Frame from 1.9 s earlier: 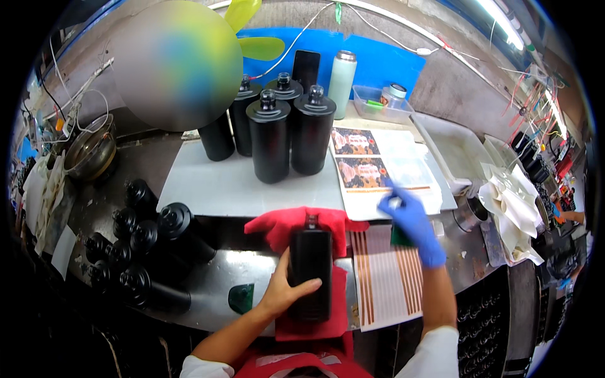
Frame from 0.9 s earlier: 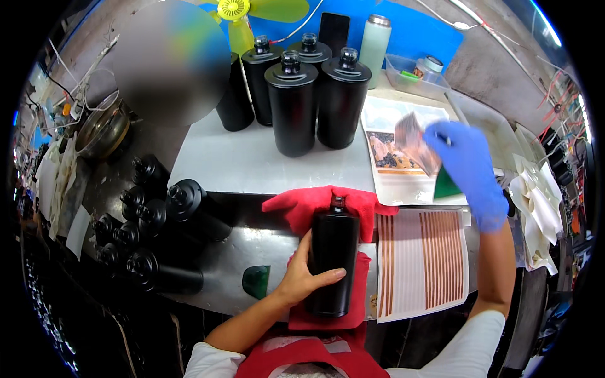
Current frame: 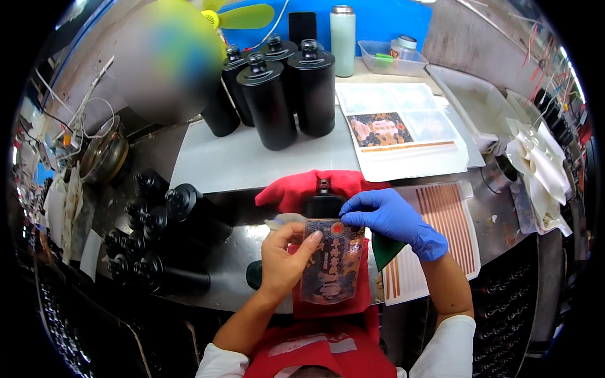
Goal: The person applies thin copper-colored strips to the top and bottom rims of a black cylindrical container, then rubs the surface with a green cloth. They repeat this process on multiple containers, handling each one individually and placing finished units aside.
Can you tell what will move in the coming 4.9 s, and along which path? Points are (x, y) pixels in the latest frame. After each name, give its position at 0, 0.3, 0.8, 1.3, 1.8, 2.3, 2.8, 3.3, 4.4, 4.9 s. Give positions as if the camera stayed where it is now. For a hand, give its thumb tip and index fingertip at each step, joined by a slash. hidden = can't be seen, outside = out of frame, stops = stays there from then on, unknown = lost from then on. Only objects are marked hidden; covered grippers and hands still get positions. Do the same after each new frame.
ornate dark and copper label decal: (333, 260) (327, 260) (327, 249) (325, 249) (325, 248) (324, 248) (324, 247) (331, 243) (332, 248) (326, 248)
green squeegee card: (385, 250) (381, 256) (372, 250) (375, 263) (362, 298) (363, 272) (371, 264) (358, 224) (360, 267) (366, 267)
left hand: (320, 238)/(317, 233) (308, 230)/(306, 228) (300, 217)/(299, 214) (286, 226)/(275, 203) (313, 256)/(295, 219) (307, 233)/(295, 204) (322, 224)/(295, 183) (322, 230)/(330, 195) (334, 214)/(337, 184) (329, 214)/(325, 178)
right hand: (348, 219)/(345, 216) (348, 231)/(346, 227) (345, 213)/(344, 214) (364, 222)/(366, 207) (339, 267)/(348, 223) (342, 226)/(343, 223) (353, 214)/(351, 221) (374, 175)/(373, 189) (345, 222)/(347, 221) (349, 220)/(350, 222)

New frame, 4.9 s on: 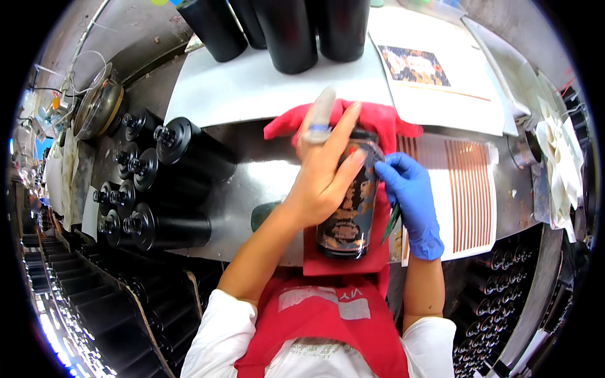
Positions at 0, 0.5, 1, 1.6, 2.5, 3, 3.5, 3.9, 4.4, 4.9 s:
green squeegee card: (391, 223) (392, 211) (388, 226) (381, 246) (336, 258) (382, 185) (384, 199) (363, 202) (376, 178) (372, 232)
rounded green squeegee card: (264, 216) (264, 216) (264, 216) (264, 216) (253, 231) (312, 175) (311, 200) (319, 215) (275, 201) (281, 221)
left hand: (358, 155)/(356, 109) (354, 205)/(323, 143) (343, 235)/(324, 164) (343, 204)/(319, 144) (261, 226)/(252, 211) (317, 152)/(310, 145) (319, 181)/(310, 172) (324, 204)/(316, 192) (289, 197)/(284, 190) (309, 241)/(292, 194)
right hand: (377, 164)/(377, 167) (384, 155)/(388, 149) (357, 244)/(380, 175) (369, 202)/(387, 146) (360, 246)/(347, 240) (384, 168)/(386, 152) (381, 189)/(389, 170) (376, 200)/(388, 176) (378, 171)/(389, 155) (371, 235)/(376, 222)

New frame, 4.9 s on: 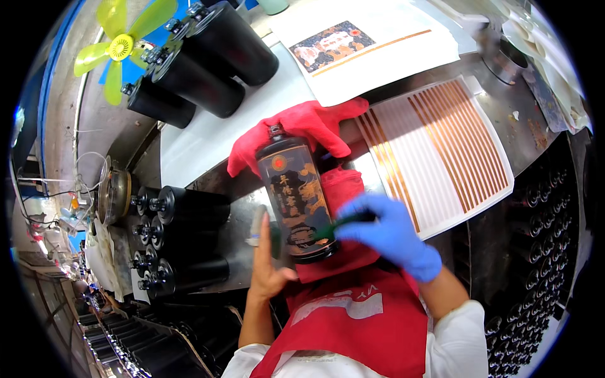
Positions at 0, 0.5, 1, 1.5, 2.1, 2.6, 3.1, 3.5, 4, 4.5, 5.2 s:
black cylindrical bottle: (296, 198) (305, 194) (302, 194) (295, 192) (308, 192) (309, 193) (292, 191) stops
ornate dark and copper label decal: (298, 201) (309, 197) (310, 192) (306, 188) (316, 191) (318, 193) (298, 189) stops
thin copper strip: hidden hidden hidden hidden (392, 179) (392, 191) (366, 197) (344, 217) (324, 134) (328, 133) (329, 136)
green squeegee card: (342, 225) (329, 227) (307, 253) (300, 247) (393, 285) (445, 300) (458, 298) (492, 218) (437, 143) stops
left hand: (298, 249)/(271, 213) (326, 245)/(282, 208) (325, 247)/(286, 223) (339, 252)/(263, 220) (341, 252)/(285, 202) (337, 247)/(287, 199) (333, 273)/(299, 217) (304, 238)/(310, 247) (269, 161)/(269, 163) (275, 152)/(274, 160) (276, 154)/(266, 163)
right hand: (343, 228)/(342, 214) (338, 242)/(333, 230) (336, 260)/(318, 258) (328, 256)/(306, 252) (430, 229)/(427, 238) (441, 260)/(435, 252) (422, 259)/(419, 253) (435, 177)/(435, 170) (402, 104)/(407, 110) (407, 108)/(412, 114) (407, 113)/(411, 118)

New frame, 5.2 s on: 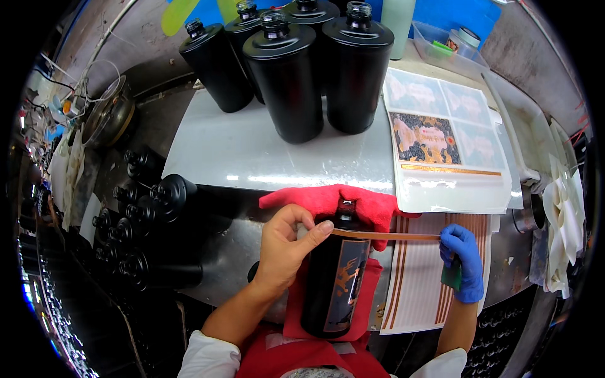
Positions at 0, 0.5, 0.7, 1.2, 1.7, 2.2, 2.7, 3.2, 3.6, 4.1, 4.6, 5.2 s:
ornate dark and copper label decal: (348, 284) (352, 277) (336, 278) (326, 270) (334, 274) (344, 278) (354, 282) (352, 282) (354, 281) (352, 284) (338, 276) (324, 267)
thin copper strip: (386, 236) (374, 224) (360, 226) (348, 230) (340, 232) (340, 232) (341, 233) (345, 232) (348, 232) (342, 231) (330, 224) (328, 224)
green squeegee card: (452, 275) (445, 269) (442, 272) (430, 277) (405, 285) (397, 287) (404, 286) (392, 307) (391, 306) (411, 284) (353, 234) (351, 242)
left hand: (327, 224)/(311, 226) (351, 324)/(359, 298) (326, 322)/(326, 289) (342, 334)/(352, 305) (338, 340)/(344, 305) (341, 347)/(340, 305) (317, 335)/(310, 280) (338, 225)/(310, 178) (341, 221)/(317, 178) (357, 244)/(314, 175) (350, 329)/(353, 296) (340, 334)/(348, 302)
right hand: (445, 237)/(444, 241) (435, 229)/(434, 235) (427, 232)/(426, 236) (410, 236)/(410, 240) (374, 237)/(374, 237) (364, 237)/(367, 237) (378, 238)/(379, 239) (365, 265)/(365, 266) (366, 263)/(365, 265) (422, 246)/(409, 250) (361, 238)/(372, 207) (363, 235)/(378, 207)

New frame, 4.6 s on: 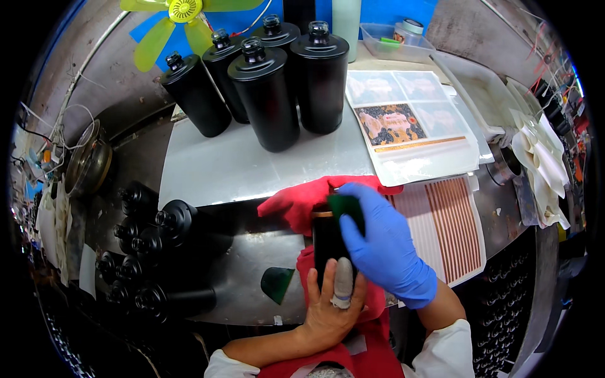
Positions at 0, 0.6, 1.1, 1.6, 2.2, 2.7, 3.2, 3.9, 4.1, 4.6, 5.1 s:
ornate dark and copper label decal: (343, 259) (328, 257) (340, 260) (352, 264) (341, 262) (347, 261) stops
thin copper strip: (323, 215) (321, 216) (328, 216) (333, 215) (334, 207) stops
thin copper strip: (408, 246) (408, 246) (408, 246) (408, 246) (408, 246) (412, 277) outside (378, 312) (378, 310) (375, 309) (375, 303)
green squeegee card: (346, 215) (346, 223) (369, 221) (375, 222) (412, 324) (418, 342) (461, 365) (446, 303) (445, 304) (445, 301) (436, 294)
left hand: (368, 309)/(362, 272) (361, 316)/(358, 281) (357, 327)/(343, 290) (342, 319)/(302, 275) (341, 309)/(309, 264) (349, 327)/(330, 288) (375, 370)/(361, 365) (330, 315)/(322, 299) (329, 311)/(319, 294) (336, 313)/(310, 279) (352, 318)/(328, 277)
right hand: (353, 217)/(355, 189) (354, 215)/(360, 188) (369, 214)/(374, 192) (373, 213)/(377, 195) (420, 291)/(415, 304) (414, 319)/(411, 311) (439, 350)/(438, 342) (429, 278)/(431, 278) (428, 279)/(431, 280) (427, 278)/(430, 279) (420, 274)/(422, 274)

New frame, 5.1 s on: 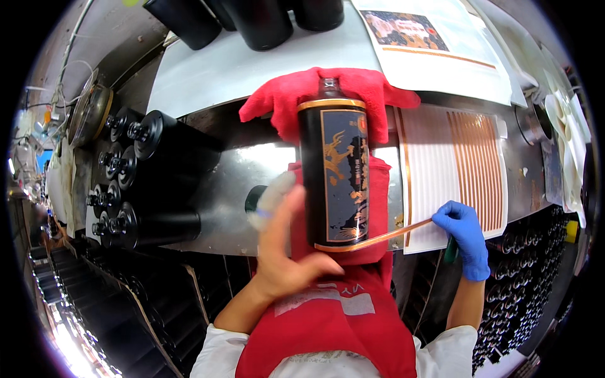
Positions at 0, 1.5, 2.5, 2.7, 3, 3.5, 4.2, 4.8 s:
black cylindrical bottle: (335, 170) (326, 172) (327, 171) (328, 170) (330, 170) (335, 171) (321, 172) (319, 172)
ornate dark and copper label decal: (345, 176) hidden (356, 177) (357, 175) (357, 176) (360, 175) (320, 175) (334, 177)
thin copper strip: (332, 103) (326, 104) (329, 102) (330, 101) (330, 100) (335, 100) (324, 104) (320, 107)
thin copper strip: (374, 240) (334, 251) (338, 249) (342, 247) (338, 246) (340, 242) (321, 245) (321, 249)
green squeegee card: (451, 249) (394, 285) (382, 283) (381, 282) (383, 279) (388, 258) (382, 251) (383, 250)
left hand: (344, 256)/(315, 193) (342, 255)/(317, 189) (330, 248)/(315, 184) (337, 243)/(321, 178) (337, 245)/(318, 175) (360, 256)/(338, 174) (313, 231)/(279, 177) (313, 234)/(281, 179)
right hand: (435, 219)/(438, 220) (364, 247)/(364, 244) (353, 244)/(359, 236) (351, 243)/(359, 235) (356, 236)/(361, 232) (388, 250)/(400, 223) (381, 242)/(393, 223) (379, 244)/(391, 223)

